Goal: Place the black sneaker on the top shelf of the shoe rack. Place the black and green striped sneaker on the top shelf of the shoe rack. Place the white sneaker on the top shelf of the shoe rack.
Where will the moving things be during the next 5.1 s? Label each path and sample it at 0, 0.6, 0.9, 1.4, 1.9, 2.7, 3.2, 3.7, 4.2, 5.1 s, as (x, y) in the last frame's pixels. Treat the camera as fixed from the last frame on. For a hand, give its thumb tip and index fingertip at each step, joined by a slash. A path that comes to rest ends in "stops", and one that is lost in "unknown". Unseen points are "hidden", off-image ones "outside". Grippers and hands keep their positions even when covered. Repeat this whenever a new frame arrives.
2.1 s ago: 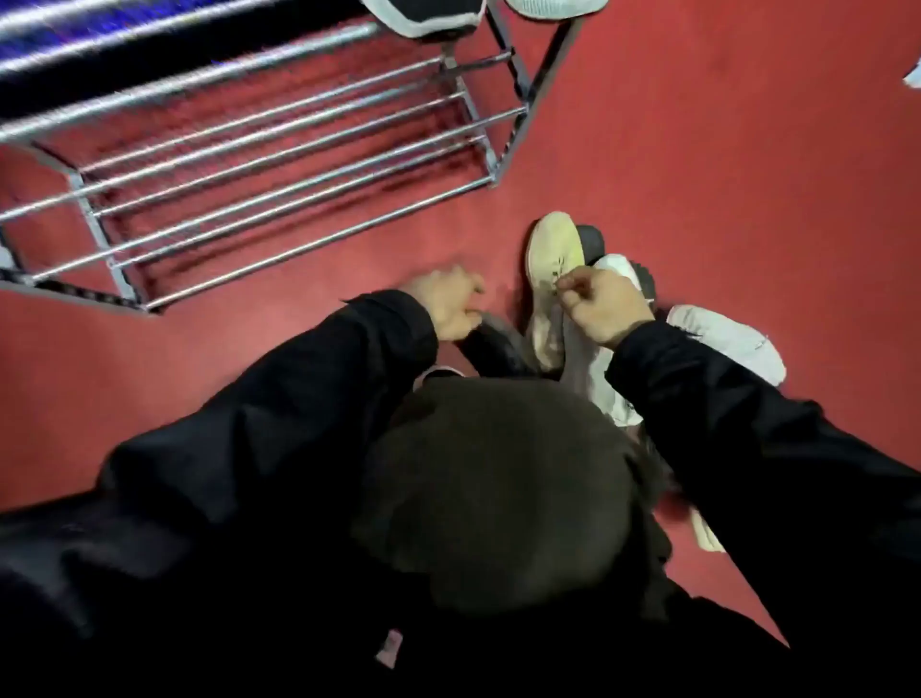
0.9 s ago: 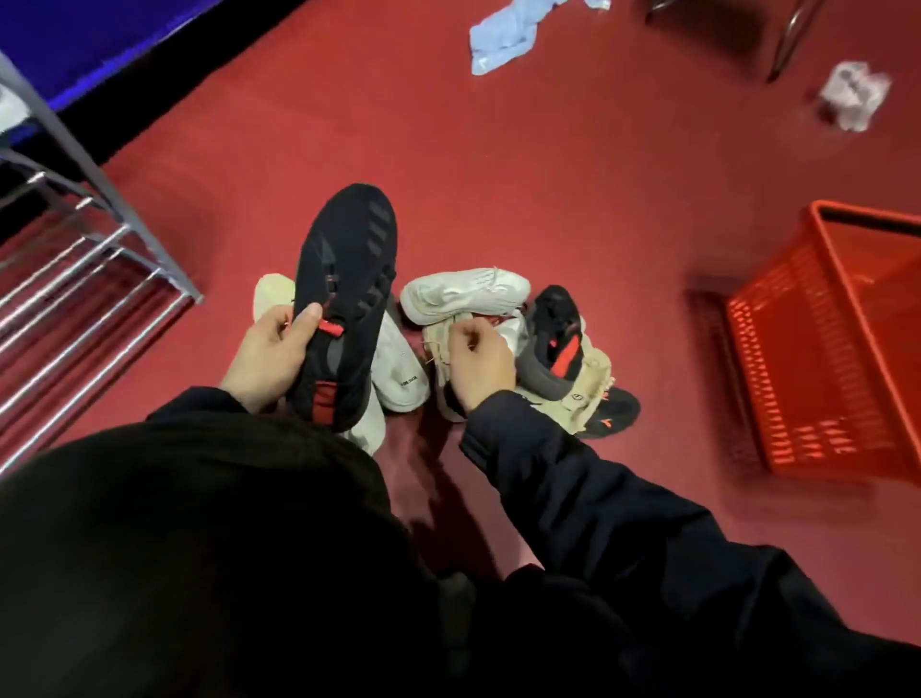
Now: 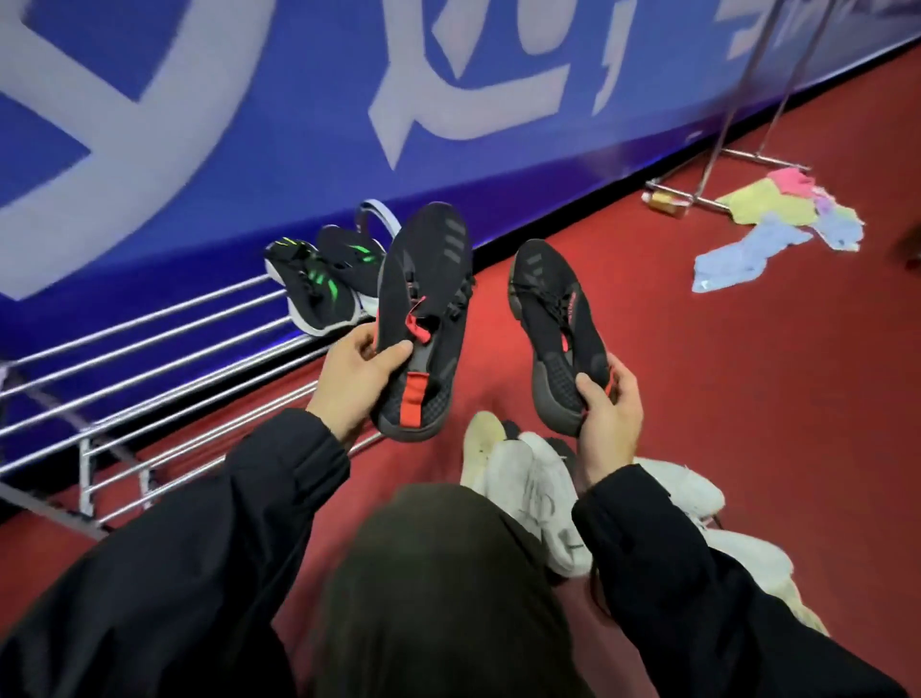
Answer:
black sneaker with red heel strap: (423, 317) (90, 360) (84, 386) (53, 377) (32, 375) (37, 398) stops
black sneaker with red heel strap: (558, 334) (235, 309) (165, 328) (128, 345) (117, 347) stops
black sneaker with green stripes: (312, 285) (312, 285) (312, 285) (312, 285) (312, 285) (198, 280) (228, 265) (279, 278) (283, 275) (340, 313)
left hand: (407, 351)/(409, 337) (72, 388)/(31, 366) (5, 400)/(25, 397) (98, 402)/(35, 379) (90, 401)/(31, 368) (98, 319)/(187, 337) (195, 315)/(201, 307) (324, 312)/(291, 302) (320, 323)/(292, 293) (473, 481)/(469, 470)
right hand: (578, 380)/(597, 355) (245, 309)/(245, 285) (171, 334)/(180, 312) (123, 360)/(129, 347) (113, 374)/(143, 339) (313, 267)/(275, 265) (348, 256)/(348, 205) (375, 305)/(368, 269) (368, 295)/(360, 273) (551, 461)/(545, 457)

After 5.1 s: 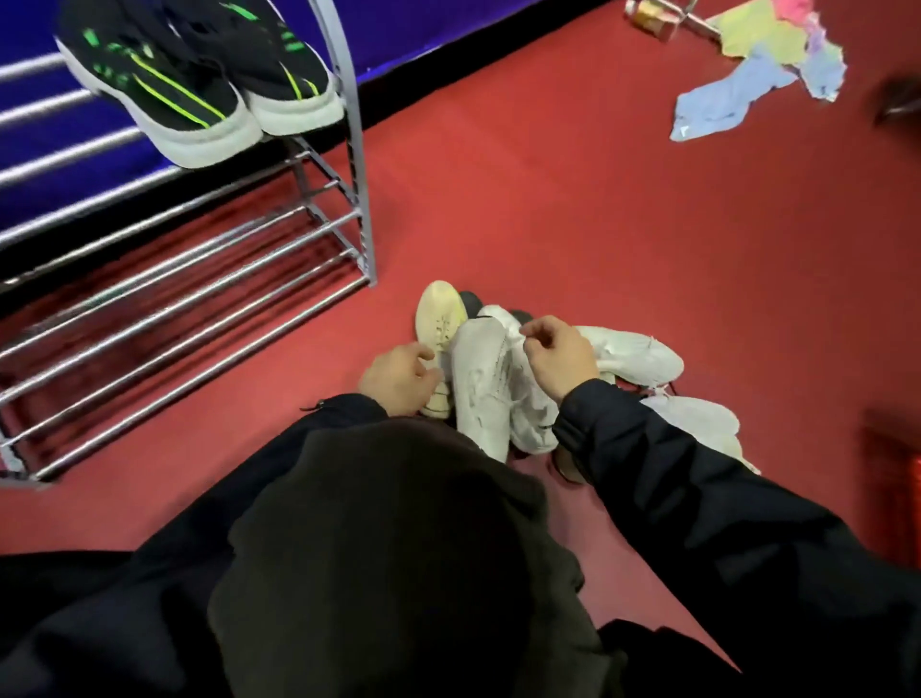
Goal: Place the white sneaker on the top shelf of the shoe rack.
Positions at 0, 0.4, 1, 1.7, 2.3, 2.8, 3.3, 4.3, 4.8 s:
white sneaker with green heel marks: (482, 386) (489, 377) (503, 356) (491, 360) (464, 350) (448, 334) (359, 157) outside outside
white sneaker with green heel marks: (630, 355) (630, 355) (630, 355) (630, 355) (623, 356) (593, 328) (542, 139) outside outside
white canvas shoe with black lettering: (696, 423) (696, 423) (701, 427) (662, 426) (565, 446) stops
left hand: (438, 369)/(431, 356) (468, 388)/(456, 385) (481, 338)/(481, 338) (482, 364)/(476, 342) (457, 354)/(453, 336) (435, 343)/(438, 325) (324, 176)/(341, 165) outside outside
right hand: (531, 342)/(522, 337) (548, 429)/(540, 422) (618, 435)/(653, 422) (601, 439)/(627, 427) (576, 372)/(577, 368) (606, 314)/(594, 314) (536, 168)/(570, 195) outside outside

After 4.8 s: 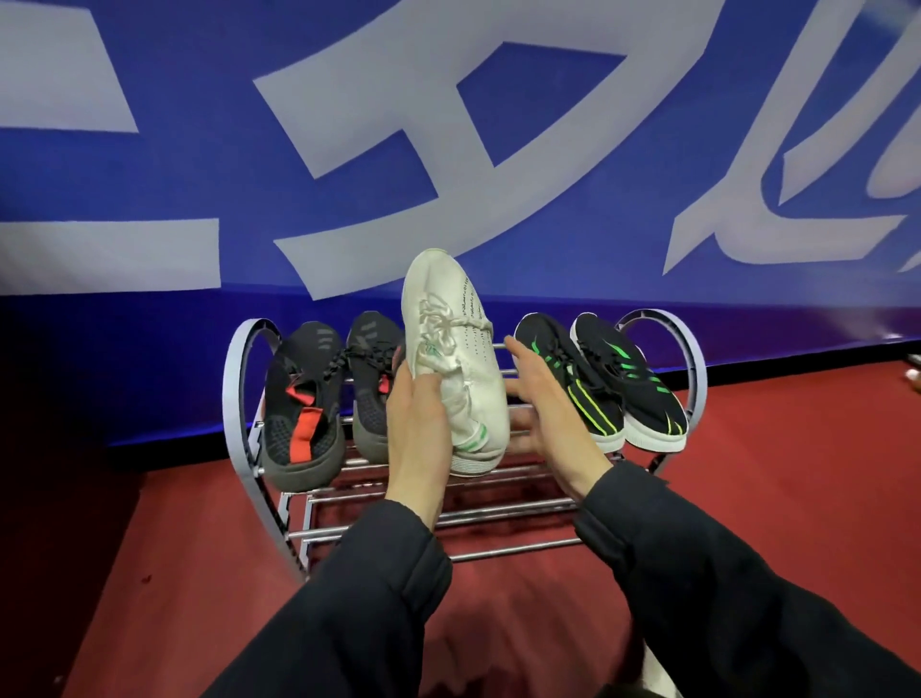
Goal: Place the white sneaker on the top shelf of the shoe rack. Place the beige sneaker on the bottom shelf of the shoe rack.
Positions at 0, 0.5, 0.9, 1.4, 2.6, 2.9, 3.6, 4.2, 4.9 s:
white sneaker with green heel marks: (455, 360) (517, 362) (508, 370) stops
beige knit sneaker: (675, 640) (675, 640) (675, 640) (675, 640) (685, 659) (683, 670) outside outside (762, 649)
left hand: (439, 376)/(452, 350) (476, 438)/(479, 415) (469, 432)/(470, 411) (469, 438)/(481, 397) outside/(648, 690) outside outside outside outside/(717, 673)
right hand: (509, 367)/(499, 344) (548, 365)/(551, 359) (547, 374)/(534, 364) (541, 390)/(532, 379) outside outside outside outside outside

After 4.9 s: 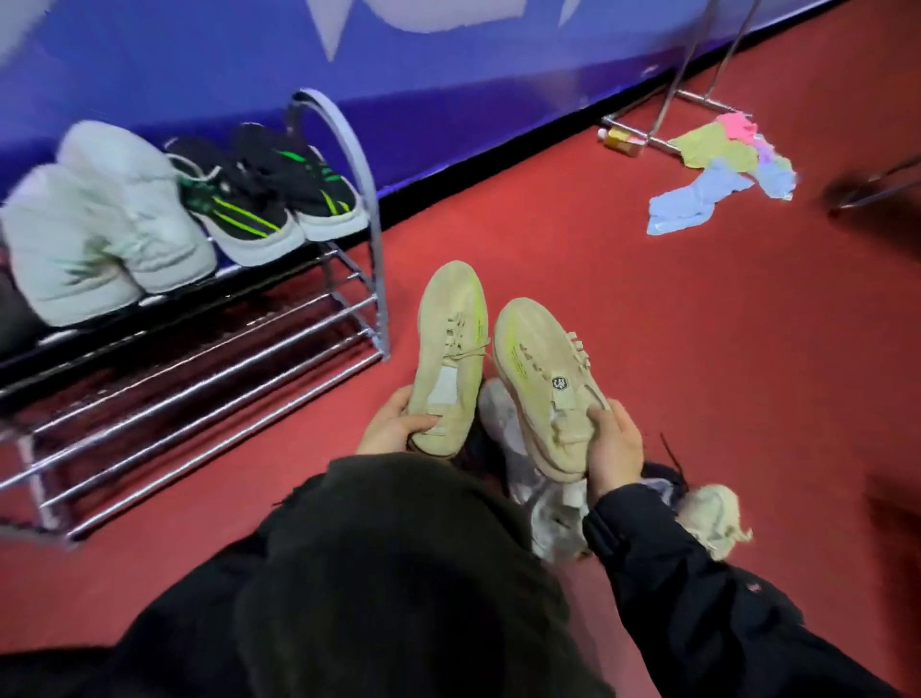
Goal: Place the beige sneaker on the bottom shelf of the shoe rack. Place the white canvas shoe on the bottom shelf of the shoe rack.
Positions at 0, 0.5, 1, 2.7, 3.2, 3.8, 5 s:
beige knit sneaker: (449, 357) (75, 454) outside (48, 405) (50, 405) (53, 396) (53, 396)
beige knit sneaker: (548, 386) (176, 397) outside outside outside outside outside
left hand: (438, 425)/(433, 394) (69, 516)/(80, 487) outside (19, 470)/outside (49, 472)/outside (217, 439)/(218, 422) (453, 461)/(453, 453)
right hand: (592, 409)/(586, 415) (254, 384)/(232, 383) (12, 418)/(19, 424) (104, 389)/(99, 395) (102, 392)/(126, 404) (220, 382)/(218, 394) (537, 441)/(541, 446)

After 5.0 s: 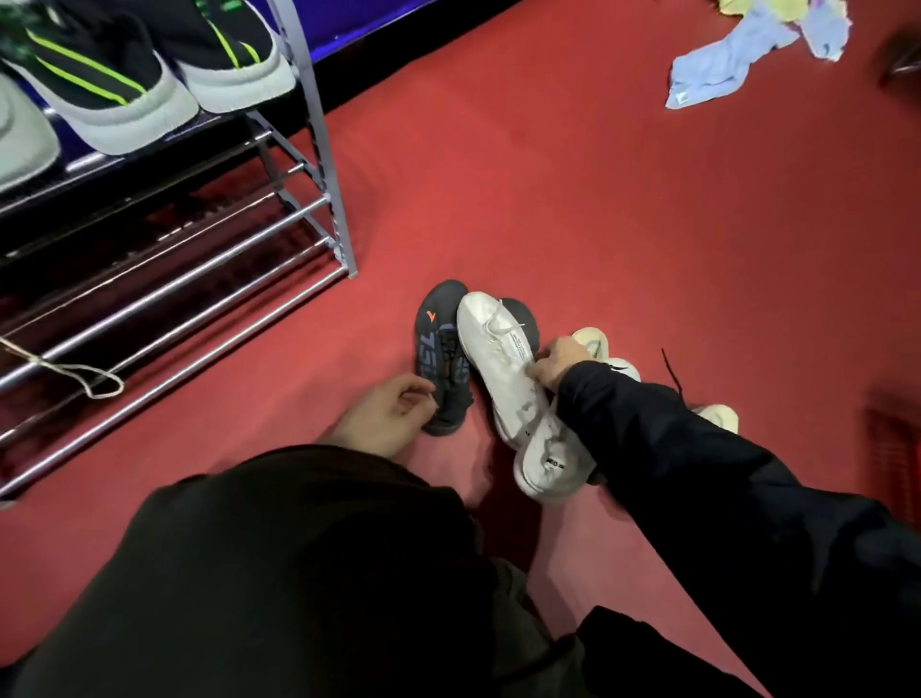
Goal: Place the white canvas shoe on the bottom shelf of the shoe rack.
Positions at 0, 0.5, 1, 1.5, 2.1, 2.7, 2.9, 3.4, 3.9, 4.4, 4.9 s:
white canvas shoe with black lettering: (502, 364) (430, 294) (442, 328) (239, 319) outside (27, 389) (71, 358) (129, 269) (129, 269) (119, 251) (119, 251)
white canvas shoe with black lettering: (558, 453) (558, 453) (572, 409) (393, 348) (96, 291) (53, 287) (38, 286) outside (38, 305) (29, 298) (29, 298)
left hand: (435, 403)/(435, 393) (453, 356)/(433, 334) (451, 368)/(447, 350) (255, 371)/(250, 350) outside outside/(25, 389) (43, 369)/(65, 349) (37, 314)/(19, 303) (76, 349)/(18, 308) (213, 325)/(214, 302) (429, 401)/(435, 385)
right hand: (532, 370)/(535, 375) (480, 317)/(475, 322) (544, 410)/(578, 413) (439, 363)/(422, 341) (123, 259)/(101, 260) (98, 251)/(98, 253) (121, 280)/(118, 286) (127, 227)/(142, 228) (148, 232)/(166, 241) (259, 287)/(246, 294) (485, 381)/(492, 375)

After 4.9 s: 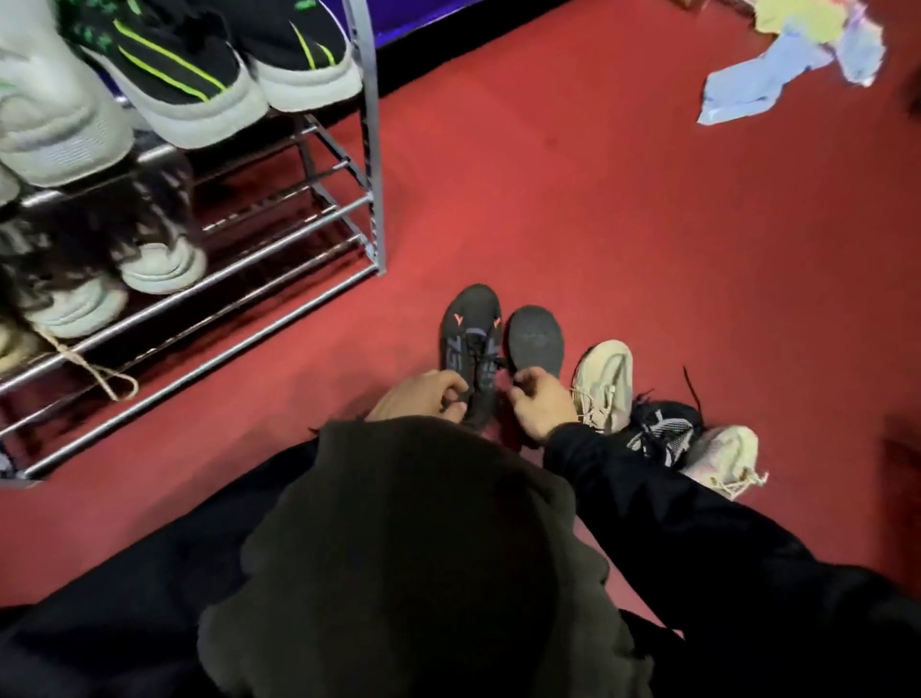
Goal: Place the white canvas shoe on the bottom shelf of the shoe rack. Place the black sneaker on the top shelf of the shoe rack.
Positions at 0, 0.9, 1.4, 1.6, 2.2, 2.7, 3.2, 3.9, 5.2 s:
black sneaker with orange ticks: (471, 350) (442, 351) (418, 364) (448, 362) (592, 428) (553, 399) (525, 329) (241, 289) (251, 201)
black sneaker with orange ticks: (759, 539) (759, 539) (759, 539) (759, 539) (738, 537) (837, 517) (722, 338) (386, 303) (325, 196)
black sneaker with white mesh pattern: (534, 345) (539, 353) (509, 360) (546, 371) stops
left hand: (460, 407)/(465, 391) (444, 384)/(431, 380) (412, 397)/(399, 392) (445, 397)/(423, 385) (559, 458)/(566, 442) (528, 430)/(533, 411) (497, 384)/(492, 356) (229, 317)/(221, 298) (268, 209)/(229, 216)
right hand: (512, 389)/(518, 383) (522, 417)/(555, 375) (519, 401)/(520, 415) (527, 409)/(529, 404) (694, 518)/(677, 529) (794, 526)/(820, 546) (756, 372)/(770, 349) (414, 288)/(409, 278) (355, 208)/(355, 208)

